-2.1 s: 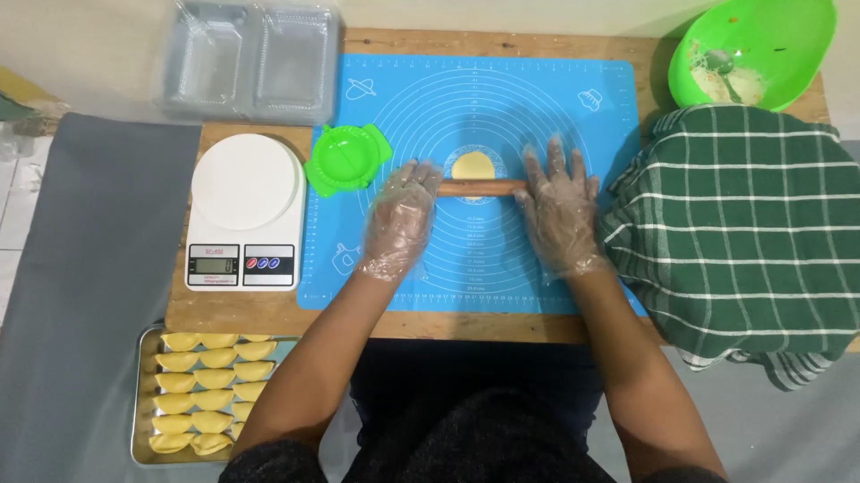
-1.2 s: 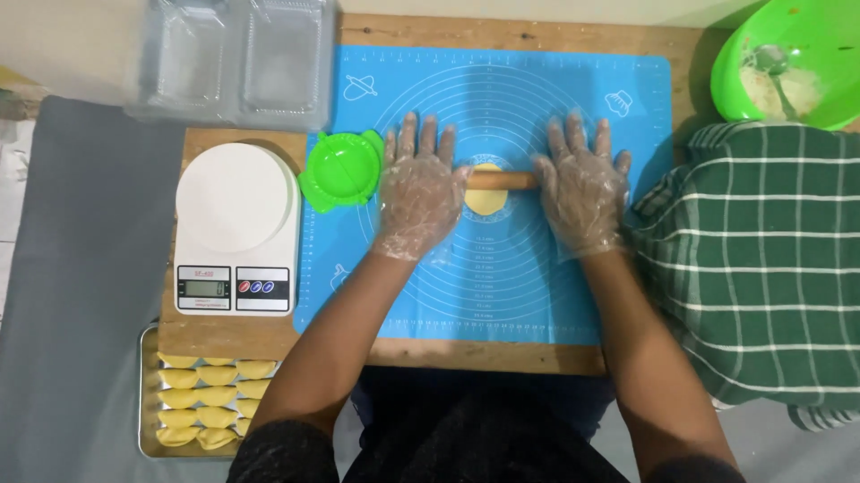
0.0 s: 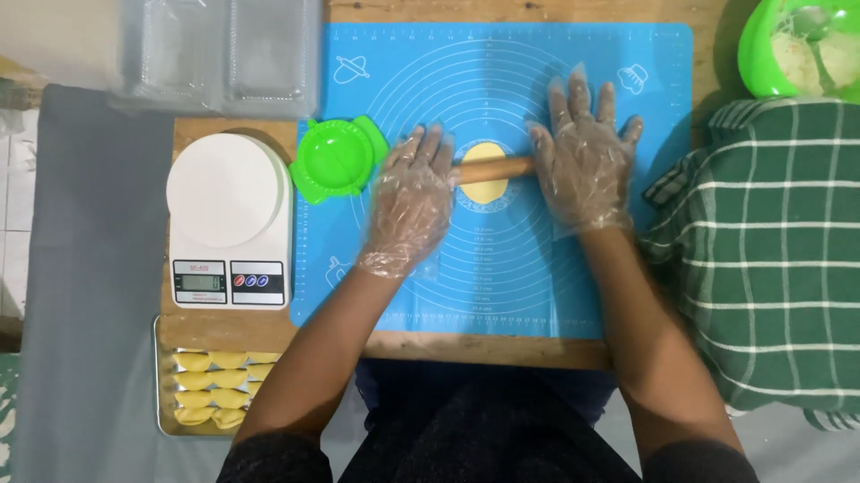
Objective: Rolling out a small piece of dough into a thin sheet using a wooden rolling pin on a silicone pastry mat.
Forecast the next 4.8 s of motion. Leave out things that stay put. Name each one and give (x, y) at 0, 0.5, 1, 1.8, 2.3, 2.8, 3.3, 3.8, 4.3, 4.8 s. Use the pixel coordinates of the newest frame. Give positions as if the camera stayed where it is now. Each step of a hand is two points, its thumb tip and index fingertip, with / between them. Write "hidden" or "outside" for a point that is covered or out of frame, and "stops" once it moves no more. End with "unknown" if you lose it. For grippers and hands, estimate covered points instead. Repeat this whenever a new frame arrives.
wooden rolling pin: (500, 169) (503, 197) (500, 212) (506, 151) (509, 163) (511, 180) (515, 198) (519, 236) (609, 195) (605, 168)
flat round of yellow dough: (484, 173) (484, 173) (484, 173) (484, 173) (484, 173) (484, 173) (491, 178) (494, 129) (506, 185) (492, 185)
left hand: (458, 166)/(449, 136) (454, 203)/(460, 186) (449, 198)/(440, 186) (461, 104)/(448, 62) (476, 143)/(462, 89) (484, 196)/(479, 141) (487, 161)/(490, 163) (484, 105)/(488, 114) (491, 179)/(487, 190) (474, 185)/(460, 175)
right hand: (533, 121)/(559, 77) (547, 186)/(568, 143) (554, 226)/(564, 180) (543, 94)/(577, 44) (543, 115)/(570, 63) (543, 150)/(564, 102) (535, 193)/(547, 151) (579, 224)/(573, 215) (621, 214)/(627, 203) (618, 214)/(623, 204)

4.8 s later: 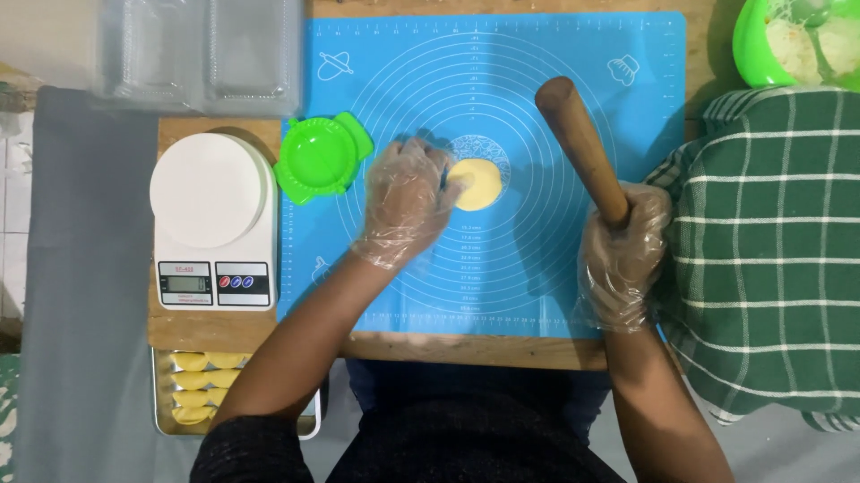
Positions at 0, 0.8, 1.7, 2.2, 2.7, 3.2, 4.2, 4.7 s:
wooden rolling pin: (593, 164) (580, 166) (487, 175) (485, 171) (495, 195) (492, 193) (493, 143) (492, 156)
left hand: (457, 184)/(442, 174) (453, 160)/(453, 156) (443, 146)/(433, 97) (444, 153)/(436, 104) (445, 208)/(433, 156) (437, 193)/(417, 148) (445, 95)/(423, 41) (453, 126)/(436, 70)
right hand: (607, 211)/(612, 200) (595, 198)/(608, 190) (499, 184)/(508, 129) (513, 166)/(539, 99) (525, 212)/(546, 158) (527, 192)/(528, 156) (521, 88)/(545, 38) (522, 128)/(537, 73)

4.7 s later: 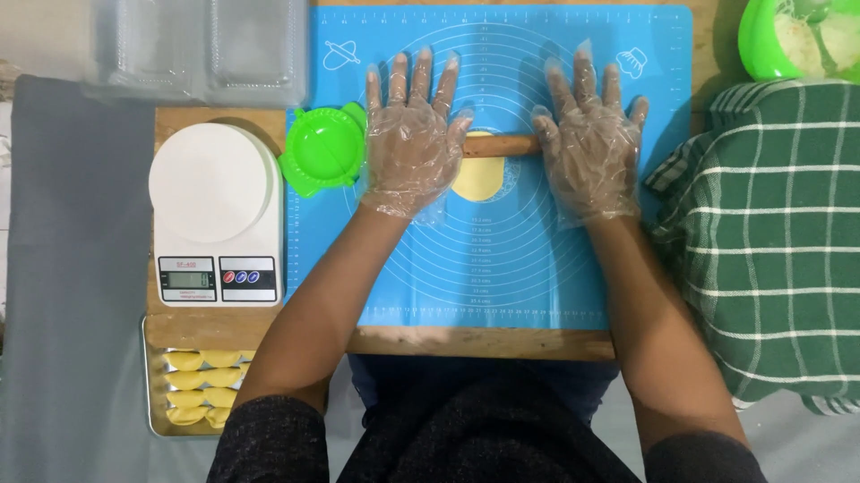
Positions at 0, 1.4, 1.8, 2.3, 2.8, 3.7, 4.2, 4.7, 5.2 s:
wooden rolling pin: (508, 145) (506, 152) (508, 173) (505, 202) (500, 172) (516, 168) (521, 196) (506, 186) (506, 142)
left hand: (469, 113)/(454, 56) (475, 135)/(466, 129) (472, 130)/(463, 104) (457, 200)/(433, 183) (453, 117)/(439, 67) (479, 139)/(453, 91) (477, 196)/(472, 142) (456, 189)/(441, 149) (476, 76)/(464, 23)
right hand: (540, 116)/(555, 60) (532, 135)/(545, 81) (534, 181)/(544, 128) (542, 211)/(552, 175) (535, 152)/(539, 104) (555, 136)/(553, 92) (550, 195)/(569, 151) (540, 187)/(547, 158) (546, 101)/(570, 61)

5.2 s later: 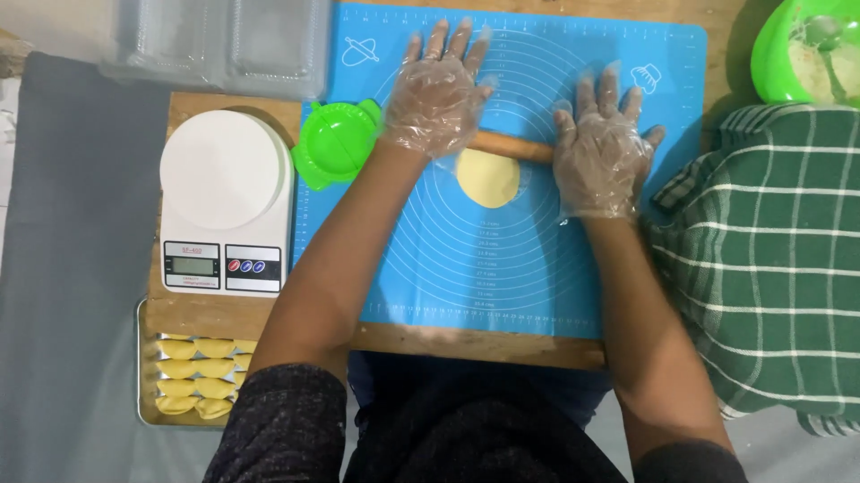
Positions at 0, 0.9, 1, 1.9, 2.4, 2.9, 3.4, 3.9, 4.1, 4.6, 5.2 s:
wooden rolling pin: (519, 149) (512, 182) (514, 182) (518, 188) (526, 148) (523, 203) (526, 163) (525, 136) (523, 131) (586, 77) (645, 72)
flat round of yellow dough: (488, 173) (488, 173) (488, 173) (488, 173) (488, 173) (488, 173) (488, 173) (488, 173) (488, 173) (492, 167) (509, 176)
left hand: (494, 82)/(485, 29) (465, 173)/(457, 122) (465, 182)/(457, 132) (469, 185)/(466, 142) (489, 97)/(478, 45) (468, 222)/(473, 175) (495, 119)/(482, 70) (490, 64)/(483, 11) (480, 33)/outside (490, 139)/(488, 119) (550, 151)/(499, 163)
right hand: (561, 111)/(587, 73) (543, 171)/(561, 129) (546, 181)/(561, 133) (557, 191)/(573, 146) (561, 99)/(585, 55) (546, 234)/(565, 178) (551, 132)/(581, 84) (550, 101)/(562, 82) (539, 147)/(543, 112) (593, 126)/(610, 106) (643, 105)/(647, 103)

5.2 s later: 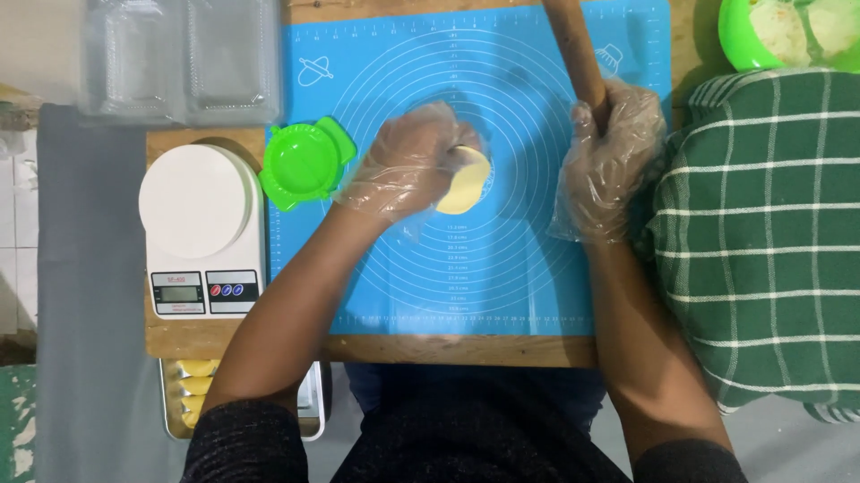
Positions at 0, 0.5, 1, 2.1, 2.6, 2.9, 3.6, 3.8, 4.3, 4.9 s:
wooden rolling pin: (580, 60) (584, 55) (569, 58) (481, 161) (486, 177) (493, 186) (488, 167) (486, 158) (478, 185) (470, 207)
left hand: (493, 153)/(453, 168) (444, 181)/(460, 170) (406, 161)/(437, 165) (437, 125)/(436, 80) (434, 176)/(431, 126) (426, 197)/(437, 149) (411, 170)/(415, 142) (440, 149)/(425, 119) (428, 167)/(434, 129) (416, 191)/(423, 175)
right hand: (581, 96)/(589, 92) (582, 100)/(602, 80) (573, 99)/(584, 94) (503, 149)/(516, 98) (502, 183)/(517, 124) (506, 204)/(521, 145) (531, 168)/(544, 137) (524, 151)/(544, 112) (501, 231)/(532, 174) (493, 272)/(520, 220)

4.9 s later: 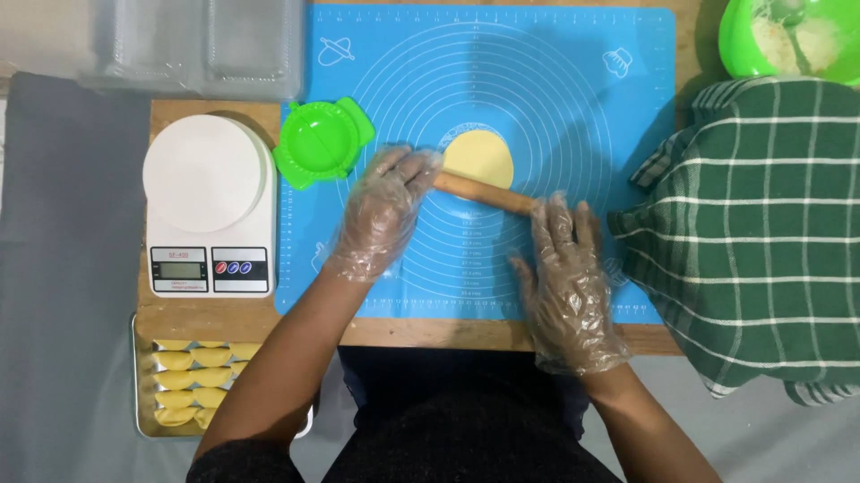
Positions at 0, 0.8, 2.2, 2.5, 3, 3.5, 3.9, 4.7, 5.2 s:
wooden rolling pin: (489, 195) (497, 156) (504, 180) (508, 190) (505, 200) (503, 171) (502, 165) (484, 209) (485, 164)
left hand: (433, 178)/(442, 162) (452, 149)/(445, 126) (455, 217)/(450, 195) (453, 212)/(449, 194) (450, 197)/(448, 187) (448, 163)/(445, 155) (467, 142)/(463, 102) (443, 189)/(442, 178) (445, 136)/(426, 93)
right hand: (511, 257)/(538, 208) (548, 155)/(572, 144) (551, 174)/(555, 140) (548, 184)/(561, 164) (554, 208)/(561, 193) (553, 193)/(558, 170) (541, 162)/(565, 114) (513, 263)/(532, 215) (522, 138)/(541, 96)

